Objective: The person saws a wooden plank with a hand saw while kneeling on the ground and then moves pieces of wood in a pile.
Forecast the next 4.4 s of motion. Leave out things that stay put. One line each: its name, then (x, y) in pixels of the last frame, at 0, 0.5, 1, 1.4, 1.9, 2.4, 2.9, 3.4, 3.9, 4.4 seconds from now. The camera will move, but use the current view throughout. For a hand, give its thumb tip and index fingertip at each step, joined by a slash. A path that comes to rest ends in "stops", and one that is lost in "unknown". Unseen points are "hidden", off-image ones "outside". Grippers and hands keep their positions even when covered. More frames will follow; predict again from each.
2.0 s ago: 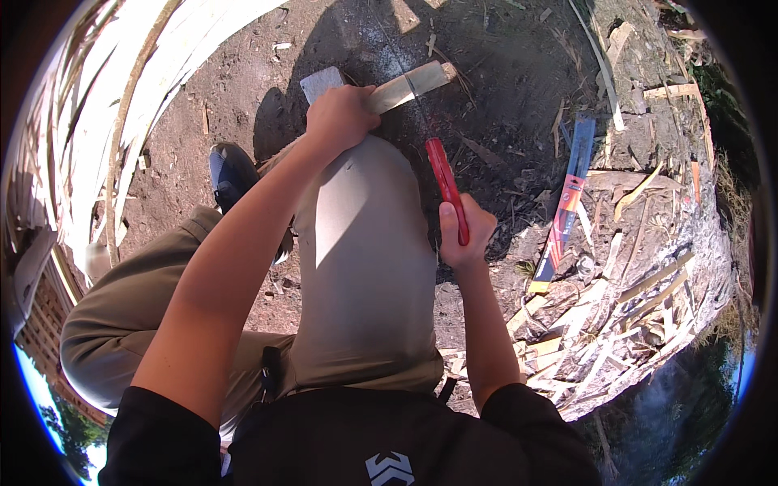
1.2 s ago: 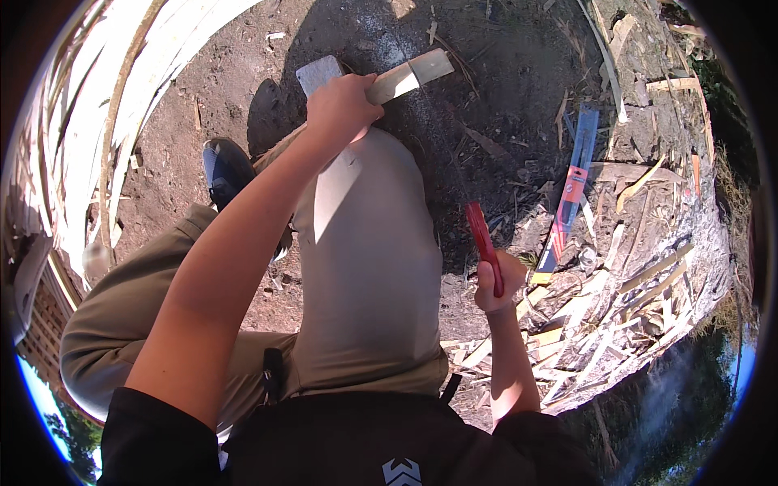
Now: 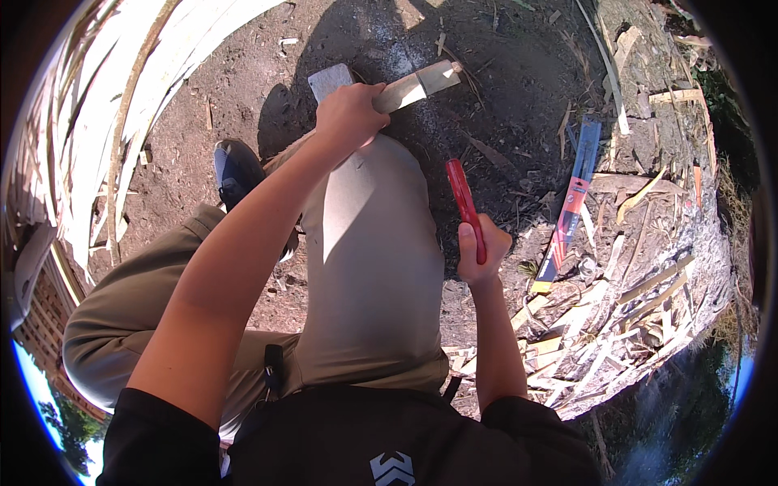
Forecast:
hand saw with red handle: (452, 164) (444, 132) (439, 125) (474, 215) (436, 138) (430, 97) (431, 104) (469, 181) (471, 212) (445, 157)
right hand: (466, 228)/(467, 239) (458, 178)/(462, 192) (456, 188)/(457, 200) (480, 271)/(479, 270) (449, 201)/(448, 213) (442, 158)/(444, 173) (448, 162)/(453, 179) (476, 239)/(477, 250) (472, 259)/(470, 262) (456, 218)/(456, 228)

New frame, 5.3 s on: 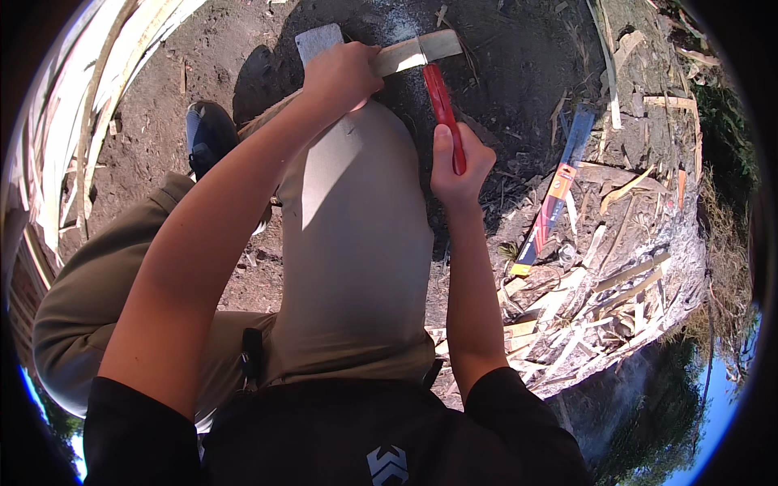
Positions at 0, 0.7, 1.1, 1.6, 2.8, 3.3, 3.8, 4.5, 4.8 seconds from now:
hand saw with red handle: (430, 74) (436, 116) (448, 189) (432, 95) (439, 122) (443, 113) (463, 193) (458, 174) (436, 103)
right hand: (444, 137)/(445, 153) (447, 184)/(445, 197) (451, 240)/(450, 245) (445, 162)/(445, 180) (445, 177)/(444, 193) (454, 179)/(451, 193) (464, 254)/(461, 260) (455, 226)/(453, 232) (443, 156)/(442, 171)

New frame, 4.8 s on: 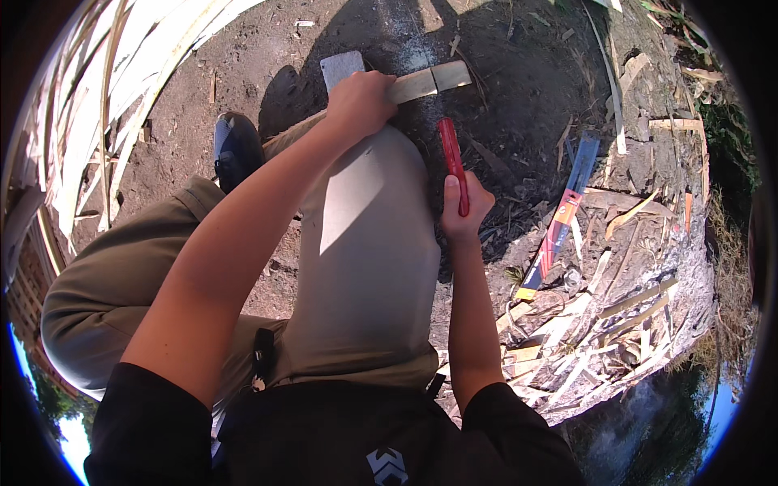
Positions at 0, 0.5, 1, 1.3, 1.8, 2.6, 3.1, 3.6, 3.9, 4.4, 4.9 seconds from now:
hand saw with red handle: (445, 124) (449, 145) (452, 205) (439, 108) (469, 202) (444, 132) (456, 192) (458, 204) (440, 131) (436, 75) (498, 137)
right hand: (450, 173)/(450, 188) (453, 197)/(453, 211) (454, 248)/(454, 257) (449, 164)/(449, 177) (471, 244)/(468, 251) (453, 187)/(452, 198) (461, 238)/(462, 248) (462, 250)/(463, 254) (448, 179)/(449, 189) (463, 165)/(460, 178) (495, 209)/(503, 222)

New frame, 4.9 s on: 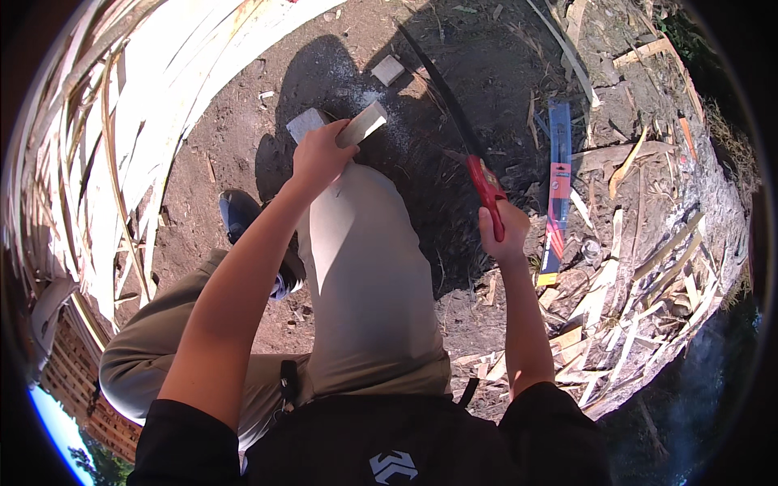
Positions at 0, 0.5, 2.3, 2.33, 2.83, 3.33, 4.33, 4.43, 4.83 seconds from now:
hand saw with red handle: (467, 140) (463, 102) (422, 78) stops
long narrow wooden plank: (351, 132) (324, 161) (242, 248) (245, 249) (238, 257) (252, 243) (291, 196) (292, 188) (292, 186)
left hand: (356, 149)/(349, 124) (174, 161)/(174, 137) (233, 263)/(230, 249) (237, 263)/(234, 249) (212, 205)/(211, 193) (267, 225)/(254, 208) (274, 219)/(270, 200) (275, 213)/(273, 194) (267, 216)/(261, 196)
right hand: (479, 209)/(492, 218) (424, 150)/(447, 139) (395, 118)/(370, 86) (399, 116)/(374, 85) (410, 235)/(398, 206) (382, 161)/(341, 128) (415, 116)/(392, 111) (426, 114)/(403, 107) (423, 121)/(400, 104)

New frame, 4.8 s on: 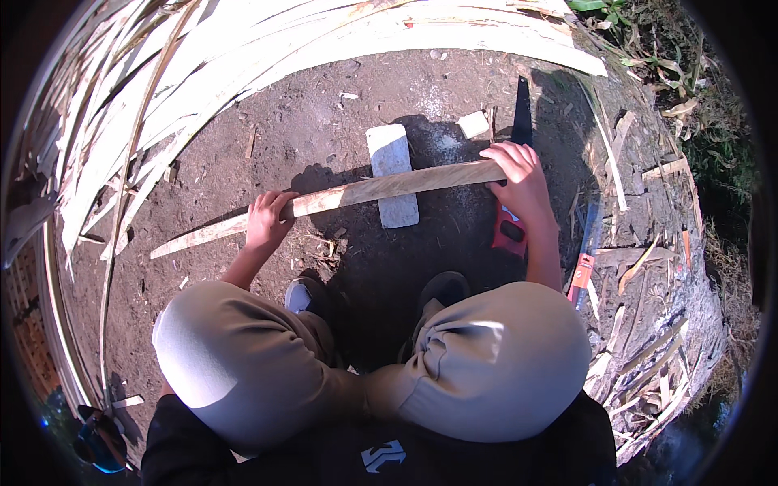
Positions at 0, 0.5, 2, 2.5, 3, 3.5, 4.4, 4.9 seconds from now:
long narrow wooden plank: (334, 198) (341, 195) (367, 186) (363, 187) (361, 187) (365, 183) (372, 181) (374, 179)
left hand: (294, 217)/(299, 193) (295, 210)/(299, 192) (301, 209)/(310, 182) (301, 210)/(309, 184) (285, 207)/(293, 185) (295, 198)/(304, 183) (299, 197)/(309, 179) (300, 202)/(310, 177)
right hand: (499, 182)/(491, 158) (495, 183)/(491, 161) (442, 199)/(440, 168) (435, 192)/(439, 170) (435, 191)/(436, 171) (449, 184)/(450, 162) (458, 190)/(461, 170) (501, 226)/(524, 216)

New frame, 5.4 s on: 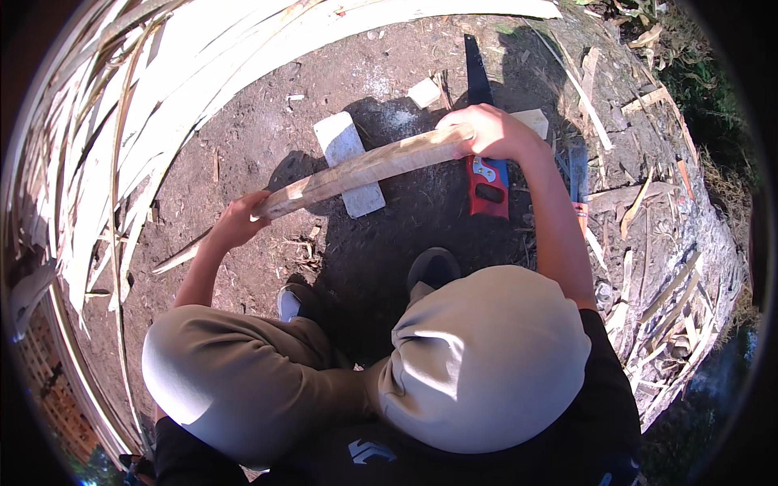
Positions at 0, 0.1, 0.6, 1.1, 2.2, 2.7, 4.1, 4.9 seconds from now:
right hand: (457, 152)/(443, 130) (454, 148)/(439, 127) (451, 145)/(432, 125) (445, 154)/(435, 122) (451, 167)/(450, 149) (464, 186)/(477, 178) unknown

